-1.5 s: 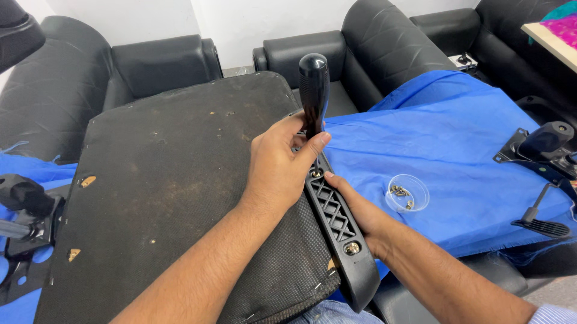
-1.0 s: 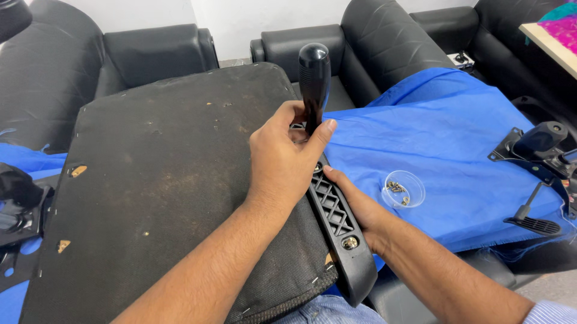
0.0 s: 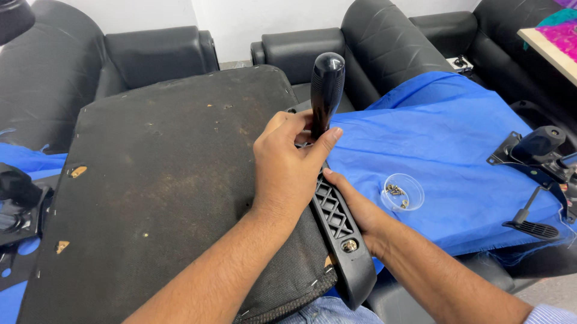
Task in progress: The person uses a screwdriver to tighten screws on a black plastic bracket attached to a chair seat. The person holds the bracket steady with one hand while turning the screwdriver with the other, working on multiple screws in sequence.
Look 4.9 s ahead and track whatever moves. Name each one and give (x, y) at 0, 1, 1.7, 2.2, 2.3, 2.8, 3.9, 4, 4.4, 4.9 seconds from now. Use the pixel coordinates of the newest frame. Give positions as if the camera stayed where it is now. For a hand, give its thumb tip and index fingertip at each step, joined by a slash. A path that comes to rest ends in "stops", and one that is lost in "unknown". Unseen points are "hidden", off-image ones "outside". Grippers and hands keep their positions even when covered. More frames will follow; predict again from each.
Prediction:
black-handled screwdriver: (325, 101) (314, 106) (313, 104) (321, 109) (323, 107) (326, 101) (327, 99) (330, 97) (301, 93) (298, 98)
left hand: (338, 131)/(323, 118) (334, 130)/(315, 126) (327, 133)/(316, 122) (331, 135)/(320, 126) (333, 133)/(321, 125) (338, 133)/(324, 122) (338, 132)/(324, 120) (338, 131)/(328, 115) (323, 121)/(310, 115) (325, 127)/(310, 122)

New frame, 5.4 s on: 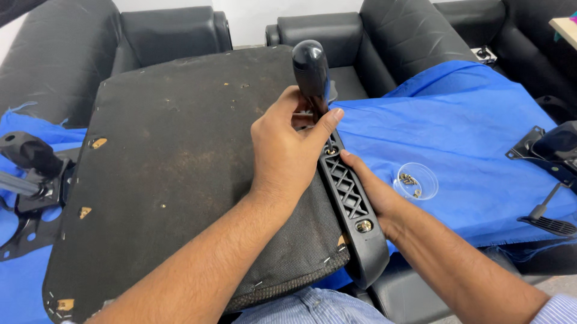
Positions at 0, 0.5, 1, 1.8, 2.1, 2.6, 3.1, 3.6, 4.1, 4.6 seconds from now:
black-handled screwdriver: (314, 88) (307, 76) (324, 74) (313, 67) (314, 76) (356, 73) (318, 83) (333, 67) (311, 69) (324, 69)
left hand: (338, 114)/(322, 105) (331, 95)/(322, 79) (344, 104)/(331, 92) (356, 85)/(332, 88) (369, 83)/(337, 106) (383, 82)/(359, 101) (354, 71)/(343, 115) (366, 69)/(346, 108) (340, 72)/(336, 97) (355, 78)/(345, 108)

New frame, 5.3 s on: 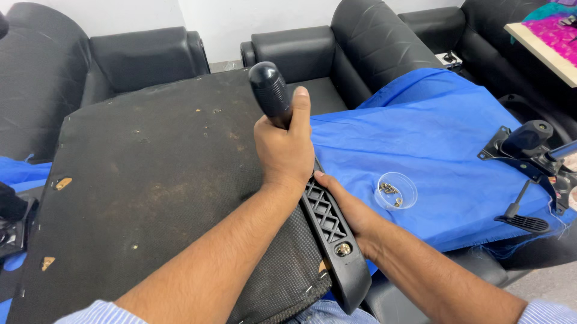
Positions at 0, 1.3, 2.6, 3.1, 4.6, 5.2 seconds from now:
black-handled screwdriver: (276, 105) (310, 92) (305, 92) (302, 105) (293, 88) (307, 90)
left hand: (307, 96)/(311, 131) (333, 107)/(322, 134) (332, 96)/(322, 122) (328, 95)/(320, 138) (326, 84)/(317, 109) (338, 87)/(331, 122)

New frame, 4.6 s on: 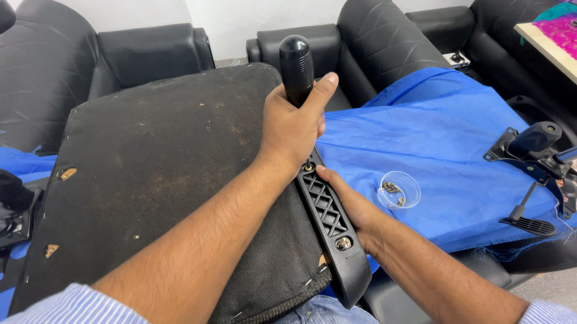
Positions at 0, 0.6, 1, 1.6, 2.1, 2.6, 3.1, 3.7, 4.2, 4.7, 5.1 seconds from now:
black-handled screwdriver: (298, 82) (312, 85) (302, 70) (304, 83) (303, 90) (314, 85) (311, 90) (324, 86) (284, 93) (325, 74) (299, 88)
left hand: (332, 79)/(322, 104) (343, 82)/(336, 117) (337, 68)/(320, 94) (335, 87)/(321, 117) (343, 77)/(323, 109) (348, 84)/(329, 115) (346, 78)/(333, 115) (358, 84)/(333, 111) (315, 79)/(316, 124) (356, 85)/(332, 112) (328, 84)/(320, 107)

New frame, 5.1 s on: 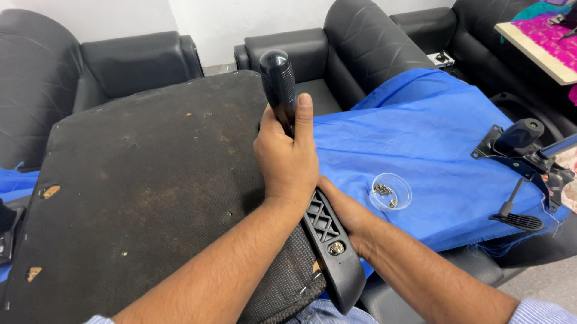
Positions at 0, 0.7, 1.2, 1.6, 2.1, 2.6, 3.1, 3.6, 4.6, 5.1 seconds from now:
black-handled screwdriver: (282, 97) (283, 84) (287, 104) (285, 84) (238, 98) (250, 109) (239, 112) (258, 88) (278, 90) (288, 95)
left hand: (310, 93)/(305, 115) (313, 88)/(302, 125) (313, 101)/(307, 138) (316, 95)/(297, 122) (273, 88)/(275, 126) (282, 96)/(284, 135) (274, 100)/(277, 137) (301, 94)/(284, 126) (306, 85)/(302, 115) (318, 96)/(309, 131)

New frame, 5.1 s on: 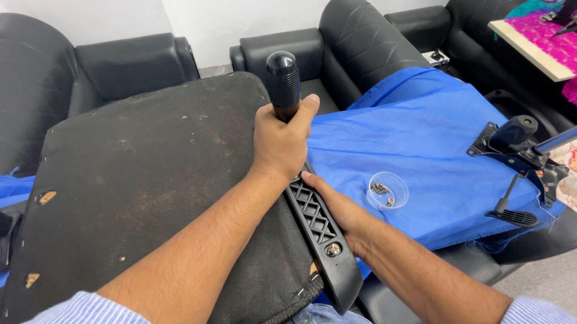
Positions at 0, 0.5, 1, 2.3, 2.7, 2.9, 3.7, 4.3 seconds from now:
black-handled screwdriver: (285, 97) (287, 95) (289, 87) (277, 97) (284, 96) (281, 93) (220, 45) (245, 175)
left hand: (315, 98)/(306, 133) (319, 103)/(303, 134) (320, 103)/(297, 128) (308, 93)/(301, 131) (319, 96)/(301, 133) (311, 96)/(303, 117) (256, 27)/(249, 84) (252, 182)/(244, 196)

